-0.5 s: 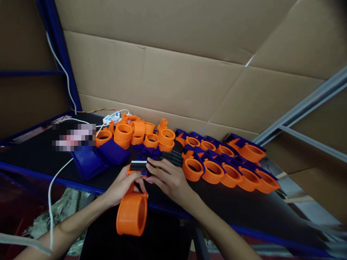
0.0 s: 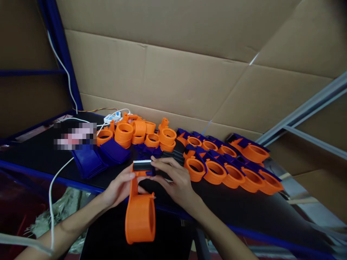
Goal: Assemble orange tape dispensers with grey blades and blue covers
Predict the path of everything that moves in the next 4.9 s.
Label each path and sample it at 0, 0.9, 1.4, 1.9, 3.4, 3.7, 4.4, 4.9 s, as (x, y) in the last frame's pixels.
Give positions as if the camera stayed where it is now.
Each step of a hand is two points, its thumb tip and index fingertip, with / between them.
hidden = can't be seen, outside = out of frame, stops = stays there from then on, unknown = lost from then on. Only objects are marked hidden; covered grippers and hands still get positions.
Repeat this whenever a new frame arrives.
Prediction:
orange tape dispenser body: (140, 208) (143, 192) (125, 206) (126, 204) (150, 185) (147, 193) (147, 213) (156, 191)
blue dispenser cover: (115, 150) (115, 150) (115, 150) (118, 150) (145, 167) (154, 189) (166, 220) (152, 172)
left hand: (138, 171)/(147, 163) (120, 166)/(142, 157) (120, 168)/(146, 168) (124, 162)/(148, 164) (135, 163)/(133, 156) (140, 188)/(135, 161) (147, 249)/(153, 189) (137, 172)/(136, 155)
right hand: (154, 175)/(151, 162) (147, 186)/(148, 185) (133, 144)/(137, 148) (133, 143)/(134, 145) (171, 182)/(165, 183) (168, 197)/(162, 172) (164, 202)/(167, 197) (166, 192)/(160, 173)

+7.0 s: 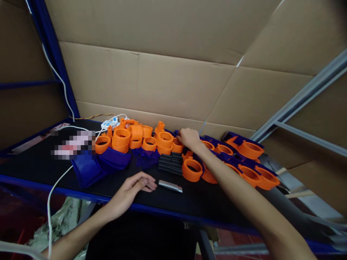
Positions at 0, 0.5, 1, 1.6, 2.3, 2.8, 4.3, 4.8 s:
orange tape dispenser body: (164, 136) (163, 136) (136, 190) (137, 199) (139, 208) (139, 206) (143, 204) (131, 202)
grey serrated blade: hidden hidden hidden (165, 186) (152, 170) (151, 167) (144, 165) (136, 163)
black roller: hidden hidden hidden hidden hidden (170, 157) (144, 169) (137, 167)
left hand: (148, 177)/(155, 180) (144, 173)/(153, 170) (137, 169)/(145, 162) (143, 167)/(146, 167) (149, 177)/(153, 174) (147, 173)/(150, 170) (146, 172)/(148, 168) (137, 166)/(141, 169)
right hand: (178, 134)/(181, 133) (163, 141)/(167, 140) (170, 192)/(166, 185) (173, 185)/(174, 187) (158, 172)/(158, 174) (174, 151)/(174, 145) (150, 173)/(143, 173) (152, 156)/(144, 153)

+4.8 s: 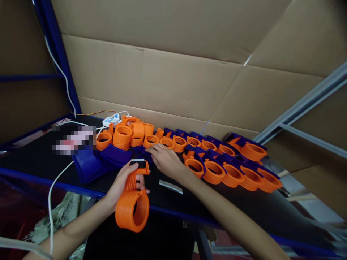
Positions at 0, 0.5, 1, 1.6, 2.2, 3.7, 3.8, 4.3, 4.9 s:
orange tape dispenser body: (133, 200) (135, 199) (133, 198) (133, 201) (134, 201) (136, 203) (135, 201) (135, 203) (138, 210)
grey serrated blade: (138, 160) (137, 159) (136, 158) (139, 161) (140, 160) (142, 161) (140, 160) (142, 164) (144, 165)
black roller: (139, 165) (139, 163) (139, 162) (141, 165) (143, 165) (142, 165) (140, 164) (142, 168) (143, 170)
small blue clip: hidden (155, 150) (148, 166) (149, 167) (153, 166) (154, 167) (155, 167) (151, 171) (151, 175)
left hand: (139, 164)/(143, 167) (138, 162)/(145, 166) (137, 160)/(143, 165) (142, 163)/(142, 164) (141, 163)/(142, 165) (147, 170)/(145, 166) (146, 169)/(145, 165) (147, 171)/(147, 166) (149, 175)/(147, 172)
right hand: (154, 154)/(146, 151) (154, 148)/(153, 148) (148, 172)/(144, 160) (150, 172)/(145, 162) (156, 171)/(153, 157) (158, 174)/(151, 161) (158, 173)/(154, 160) (154, 175)/(150, 163) (156, 181)/(153, 170)

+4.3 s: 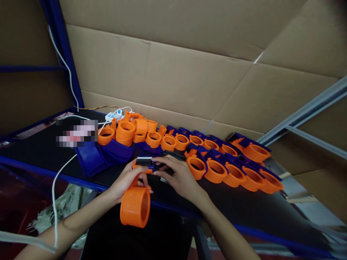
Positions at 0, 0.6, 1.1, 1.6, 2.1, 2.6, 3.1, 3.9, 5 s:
orange tape dispenser body: (136, 198) (140, 204) (155, 214) (138, 209) (144, 186) (133, 194) (136, 198) (160, 189) (149, 203)
blue dispenser cover: (119, 150) (119, 150) (119, 150) (119, 150) (119, 150) (119, 150) (124, 148) (161, 169) (172, 209)
grey serrated blade: (144, 160) (146, 161) (150, 161) (131, 170) (134, 162) (136, 155) (138, 158) hidden (137, 199)
black roller: (144, 164) (145, 166) (151, 167) (140, 166) hidden hidden hidden hidden hidden
small blue clip: (153, 167) (154, 171) (162, 169) (151, 166) hidden hidden hidden hidden hidden
left hand: (149, 167)/(149, 162) (151, 171)/(149, 169) (142, 170)/(155, 165) (133, 169)/(142, 161) (130, 157)/(139, 149) (133, 159)/(137, 156) (137, 160)/(144, 152) (139, 161)/(140, 149) (155, 232)/(153, 179)
right hand: (156, 172)/(152, 160) (158, 178)/(156, 167) (166, 178)/(161, 171) (158, 154)/(149, 154) (147, 179)/(148, 171) (135, 145)/(135, 145) (137, 141)/(132, 140) (178, 182)/(174, 182) (170, 199)/(164, 186)

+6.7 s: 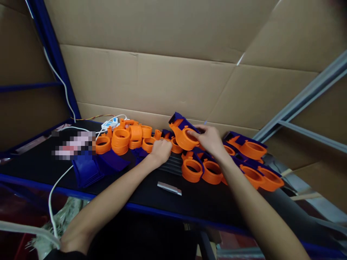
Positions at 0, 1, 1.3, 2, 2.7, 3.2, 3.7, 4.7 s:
orange tape dispenser body: (184, 136) (162, 138) hidden hidden (160, 144) stops
orange tape dispenser body: (161, 139) (136, 147) (134, 156) (149, 164) (138, 186) (139, 192) (136, 201) (130, 194)
blue dispenser cover: (184, 123) (158, 129) (158, 130) (159, 135) stops
grey serrated blade: hidden hidden hidden hidden hidden (164, 187) (154, 166) (140, 159)
left hand: (174, 148)/(173, 142) (132, 168)/(133, 160) (127, 176)/(129, 171) (141, 186)/(151, 178) (132, 159)/(141, 155) (139, 164)/(146, 163) (144, 171)/(151, 171) (134, 163)/(146, 167)
right hand: (188, 130)/(187, 127) (165, 132)/(166, 130) unknown

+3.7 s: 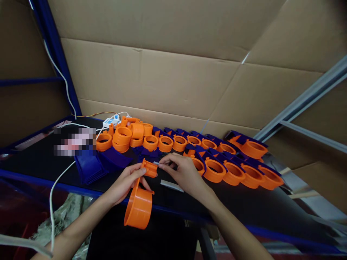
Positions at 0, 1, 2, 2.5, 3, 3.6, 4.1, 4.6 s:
orange tape dispenser body: (140, 198) (133, 191) (123, 192) (137, 192) (144, 198) (130, 194) (130, 195) (136, 189)
grey serrated blade: (157, 164) (143, 157) (141, 157) (143, 157) (143, 160) (132, 155) stops
black roller: hidden (167, 160) (167, 159) (165, 157) (146, 164) (135, 159) stops
small blue clip: hidden hidden hidden hidden hidden hidden (152, 153) (146, 156)
left hand: (147, 168)/(154, 169) (137, 161)/(149, 165) (132, 158)/(147, 164) (138, 162)/(146, 162) (146, 170)/(149, 163) (129, 158)/(142, 165) (131, 158)/(144, 165) (133, 158)/(144, 162)
right hand: (160, 164)/(160, 165) (154, 155)/(151, 150) (164, 163)/(164, 159) (165, 161)/(157, 151) (150, 166)/(146, 162) (158, 157)/(153, 150) (152, 155)/(150, 150) (148, 155)/(142, 150)

